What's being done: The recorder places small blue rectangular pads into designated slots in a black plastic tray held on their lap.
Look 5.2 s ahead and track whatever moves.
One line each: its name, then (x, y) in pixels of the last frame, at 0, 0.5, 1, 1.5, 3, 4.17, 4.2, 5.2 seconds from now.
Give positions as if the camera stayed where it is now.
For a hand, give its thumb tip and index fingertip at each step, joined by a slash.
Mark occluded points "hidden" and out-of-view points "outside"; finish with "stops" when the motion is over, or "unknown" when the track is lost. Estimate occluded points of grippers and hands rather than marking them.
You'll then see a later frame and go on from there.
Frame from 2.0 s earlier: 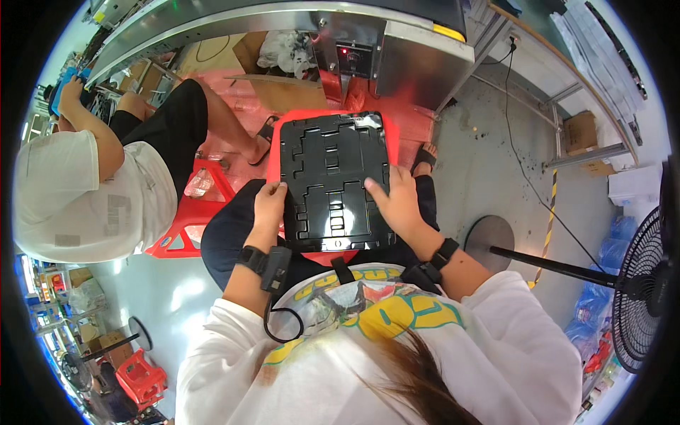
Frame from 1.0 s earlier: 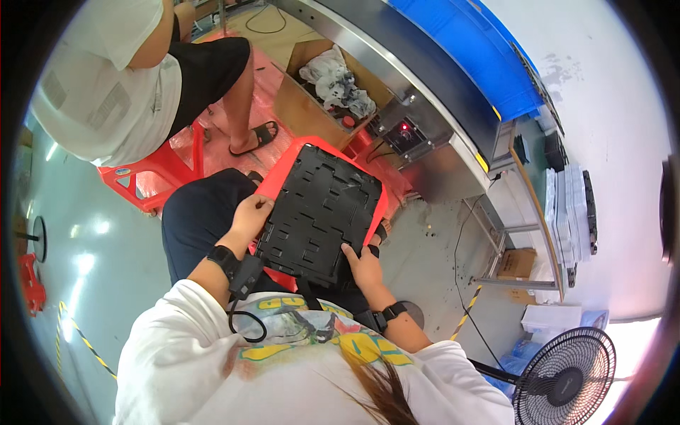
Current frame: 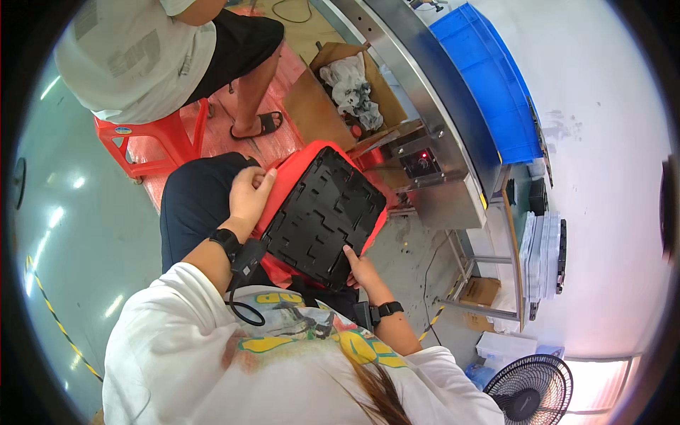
left hand: (276, 177)/(265, 177) (283, 193)/(265, 180) (278, 191)/(266, 180) (275, 192)/(264, 181) (284, 189)/(266, 182) stops

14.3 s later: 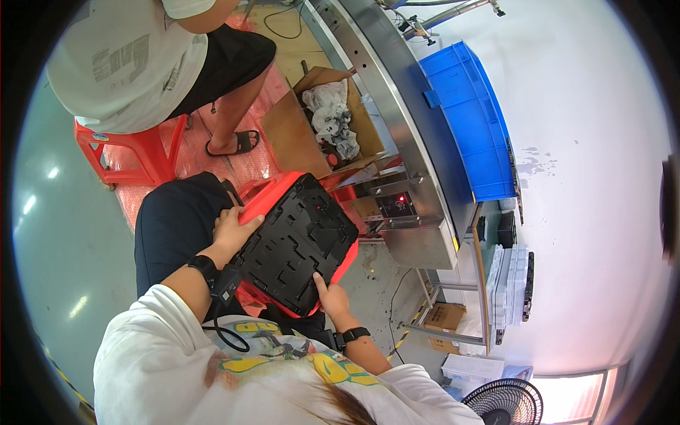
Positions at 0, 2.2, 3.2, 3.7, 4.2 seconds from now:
blue rectangular pad: (431, 99) (431, 99) (307, 218) (306, 221) (308, 225)
left hand: (259, 219)/(242, 210) (240, 207)/(236, 196) (211, 206)/(199, 196) stops
right hand: (316, 275)/(323, 299) (330, 232)/(326, 232) (294, 229)/(311, 208) (290, 233)/(302, 211) (295, 237)/(312, 215)

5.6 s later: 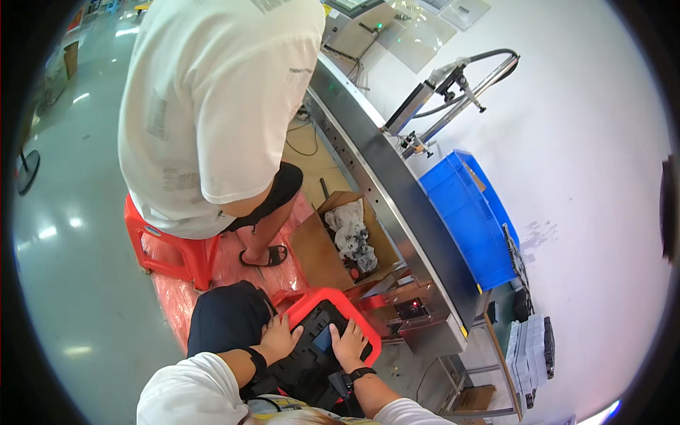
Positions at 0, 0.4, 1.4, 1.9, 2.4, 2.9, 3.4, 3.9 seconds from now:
black plastic tray: (308, 355) (317, 353) (314, 349) (308, 350) (306, 352) (310, 349) (310, 351) (327, 354)
left hand: (299, 330)/(284, 316) (284, 330)/(276, 318) (285, 321)/(278, 315) (277, 311)/(269, 310) (278, 313)/(271, 318) (281, 310)/(274, 316) (284, 309)/(278, 315) (299, 310)/(287, 313)
right hand: (331, 328)/(351, 322) (321, 324)/(345, 313) (323, 319)/(342, 306) (329, 329)/(349, 315) (329, 332)/(349, 315) (328, 328)/(348, 312) (336, 348)/(358, 337) (344, 346)/(371, 336)

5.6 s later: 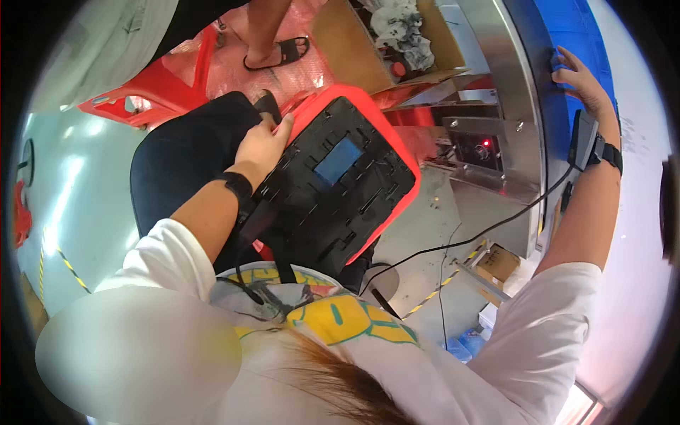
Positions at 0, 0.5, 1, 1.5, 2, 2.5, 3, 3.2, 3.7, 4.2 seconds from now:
black plastic tray: (331, 186) (325, 182) (331, 177) (331, 180) (328, 176) (331, 181) (329, 184) (336, 181) (338, 172) (328, 170)
blue rectangular pad: (558, 67) (578, 209) (362, 184) (366, 182) (362, 181) (367, 184) (361, 181) (368, 178) stops
left hand: (289, 121)/(273, 124) (281, 112)/(267, 127) (293, 111)/(274, 121) (281, 119)/(270, 126) (278, 129)/(265, 126) (279, 124)/(272, 129) (277, 131)/(270, 134) (286, 126)/(276, 122) (293, 155)/(267, 137) (272, 174)/(266, 158)
right hand: (555, 72)/(557, 48) (552, 205)/(596, 154) (355, 193)/(375, 158) (355, 194)/(377, 171) (365, 181)/(382, 163) (378, 176)/(394, 166) (365, 186)/(379, 166) (369, 183)/(383, 164) (365, 210)/(374, 217) (350, 212)/(347, 226)

